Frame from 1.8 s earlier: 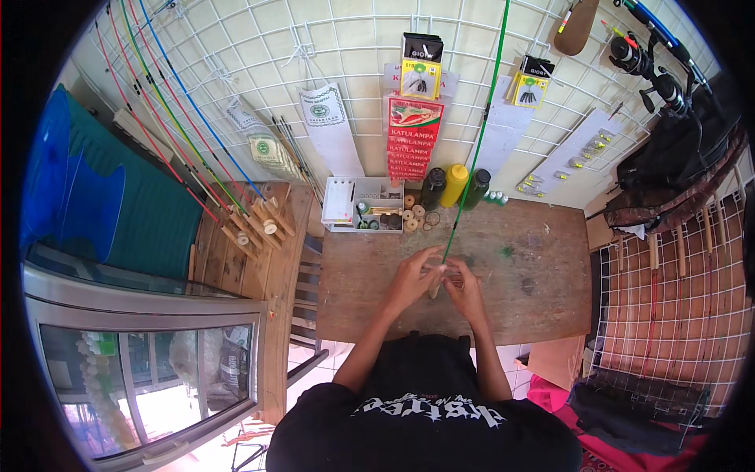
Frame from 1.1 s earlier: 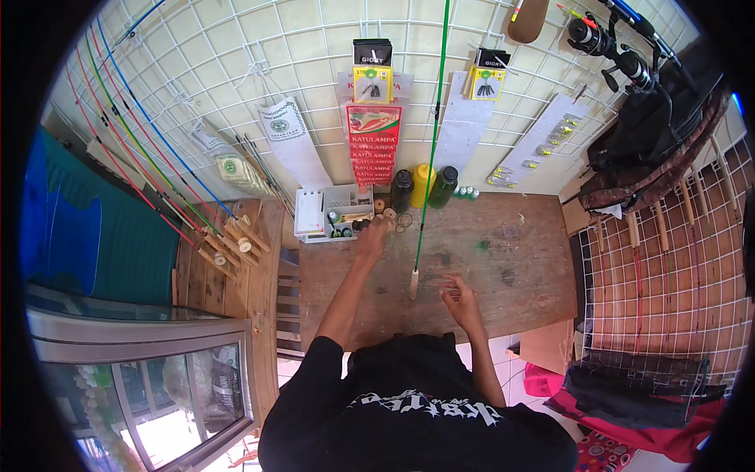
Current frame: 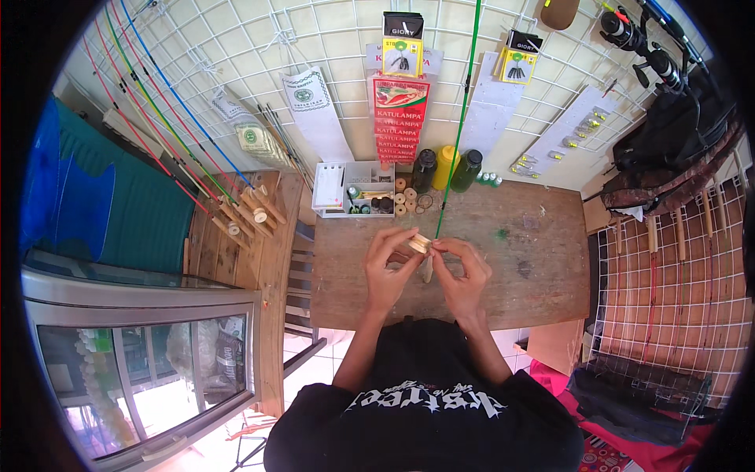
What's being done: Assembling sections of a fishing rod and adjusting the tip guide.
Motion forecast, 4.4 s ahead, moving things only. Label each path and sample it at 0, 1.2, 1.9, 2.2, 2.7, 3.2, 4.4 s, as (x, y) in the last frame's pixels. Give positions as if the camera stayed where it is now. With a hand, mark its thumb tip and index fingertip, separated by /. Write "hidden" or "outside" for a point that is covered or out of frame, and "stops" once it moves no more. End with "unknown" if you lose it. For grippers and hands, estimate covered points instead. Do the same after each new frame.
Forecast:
wooden spool of fishing line: (420, 243) (427, 253) (426, 262) (428, 264) (429, 271) (423, 282) (424, 275)
left hand: (418, 254)/(414, 231) (429, 268)/(425, 236) (430, 272)/(420, 239) (429, 274)/(423, 241) (430, 281)/(431, 261) (421, 293)/(423, 274) (422, 283)/(423, 266)
right hand: (437, 254)/(440, 245) (444, 260)/(448, 251) (444, 271)/(446, 265) (440, 276)/(446, 267) (435, 280)/(450, 270) (458, 271)/(463, 260) (439, 281)/(444, 274)

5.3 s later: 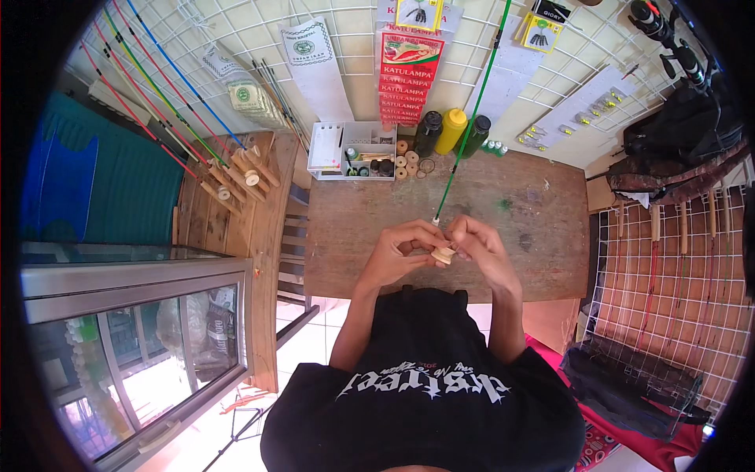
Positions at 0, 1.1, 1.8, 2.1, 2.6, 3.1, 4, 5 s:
wooden spool of fishing line: (442, 255) (433, 256) (434, 238) (433, 242) (431, 236) (425, 232) (411, 219) (421, 230)
left hand: (436, 260)/(441, 242) (417, 233)/(417, 219) (437, 249)/(437, 225) (430, 251)/(432, 227) (425, 243)/(426, 224) (418, 237)/(424, 224) (406, 228)/(407, 209) (416, 239)/(416, 219)
right hand: (456, 237)/(460, 243) (445, 231)/(451, 247) (443, 222)/(448, 236) (458, 222)/(460, 240) (462, 226)/(472, 244) (443, 244)/(463, 258) (465, 226)/(467, 212) (453, 227)/(452, 220)

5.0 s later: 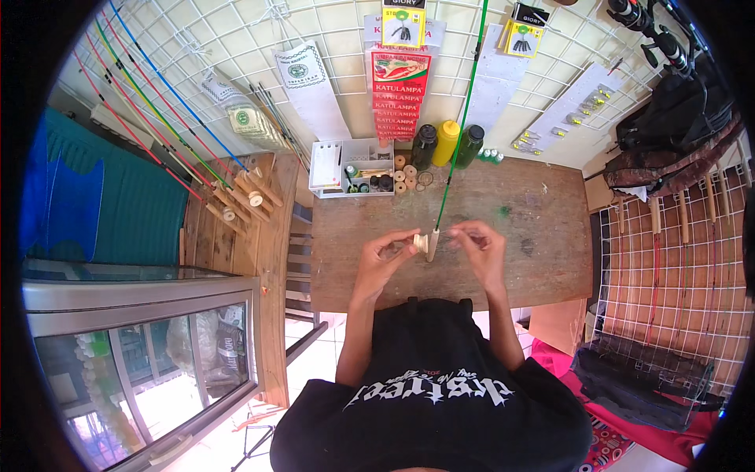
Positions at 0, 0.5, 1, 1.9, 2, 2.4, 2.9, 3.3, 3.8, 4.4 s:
wooden spool of fishing line: (421, 242) (391, 232) (319, 233) (392, 246) (395, 247) (402, 251) (330, 233) (335, 229) (396, 244) (275, 235)
left hand: (417, 251)/(416, 231) (387, 239)/(385, 221) (319, 240)/(315, 225) (390, 257)/(391, 233) (392, 258)/(395, 234) (398, 260)/(398, 231) (326, 242)/(322, 224) (328, 238)/(323, 219) (393, 256)/(393, 230) (274, 243)/(266, 229)
right hand: (452, 236)/(451, 230) (544, 214)/(539, 211) (611, 249)/(612, 249) (455, 238)/(450, 229) (459, 230)/(457, 214) (433, 256)/(427, 250) (591, 222)/(585, 226) (562, 227)/(577, 215) (421, 250)/(415, 241) (615, 240)/(610, 236)

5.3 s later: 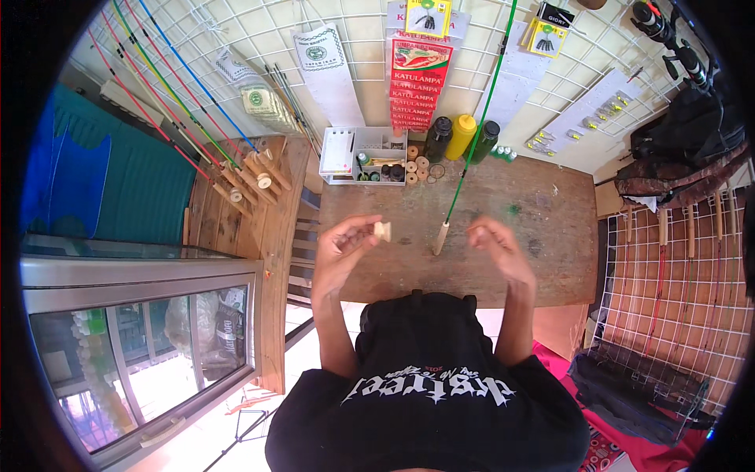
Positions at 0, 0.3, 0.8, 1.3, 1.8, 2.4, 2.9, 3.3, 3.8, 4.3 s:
wooden spool of fishing line: (382, 231) (315, 221) (353, 223) (392, 233) (267, 233) (371, 262) stops
left hand: (378, 242)/(378, 219) (317, 232)/(312, 213) (348, 236)/(343, 213) (381, 245)/(382, 222) (266, 236)/(259, 226) (372, 266)/(369, 259) (372, 241)/(363, 227) (449, 256)/(450, 230) (439, 243)/(436, 246) (411, 248)/(409, 249)
right hand: (478, 232)/(470, 242) (593, 218)/(582, 222) (541, 227)/(553, 192) (469, 245)/(462, 255) (604, 243)/(594, 242) (512, 240)/(512, 235) (512, 282)/(518, 282) (468, 265)/(470, 265) (504, 238)/(506, 233) (566, 230)/(569, 227)

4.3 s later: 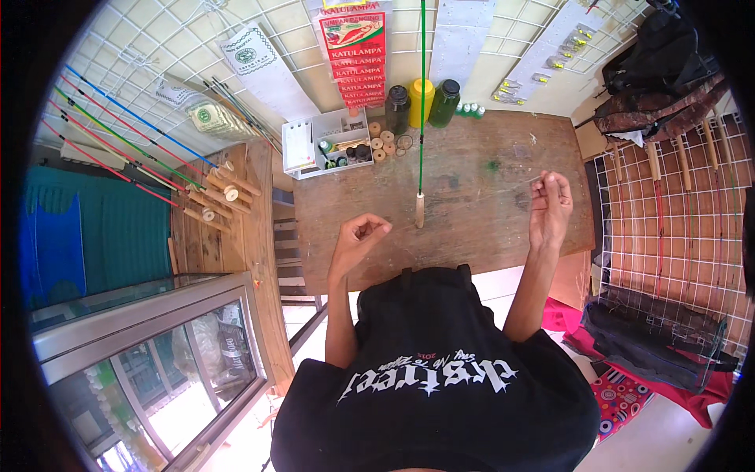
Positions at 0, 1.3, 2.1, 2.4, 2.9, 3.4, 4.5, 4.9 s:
left hand: (389, 228)/(387, 228) (337, 196)/(337, 200) (414, 218)/(414, 198) (408, 231)/(409, 223) (387, 224)/(384, 225) (398, 183)/(394, 169) (416, 157)/(415, 155) (416, 152)/(416, 153)
right hand: (549, 179)/(551, 175) (481, 215)/(477, 221) (429, 232)/(430, 232) (452, 218)/(453, 222) (495, 190)/(492, 203) (432, 176)/(442, 175) (435, 185)/(443, 168) (443, 176)/(449, 163)

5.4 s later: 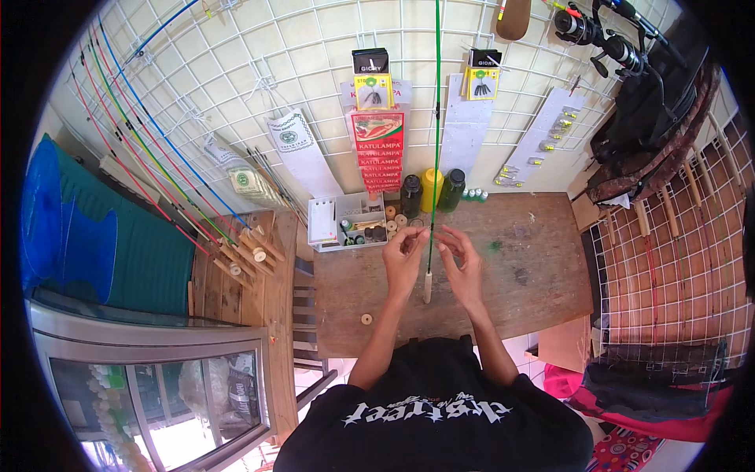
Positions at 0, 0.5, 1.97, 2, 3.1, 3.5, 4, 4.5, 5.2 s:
green fishing rod with wooden handle: (436, 162) (437, 162) (460, 159) (463, 158) (482, 159) (495, 159) (518, 165) (526, 171) (480, 169)
left hand: (426, 234)/(424, 233) (427, 234)/(425, 233) (431, 233)/(429, 229) (431, 234)/(429, 229) (438, 236)/(439, 232) (437, 240)/(436, 231) (440, 250)/(436, 242) stops
right hand: (441, 248)/(444, 232) (436, 246)/(437, 237) (437, 246)/(437, 240) (437, 246)/(437, 240) (440, 251)/(440, 243) (442, 253)/(444, 247) (446, 262)/(449, 258) (447, 267)/(449, 264) (444, 271)/(448, 264)

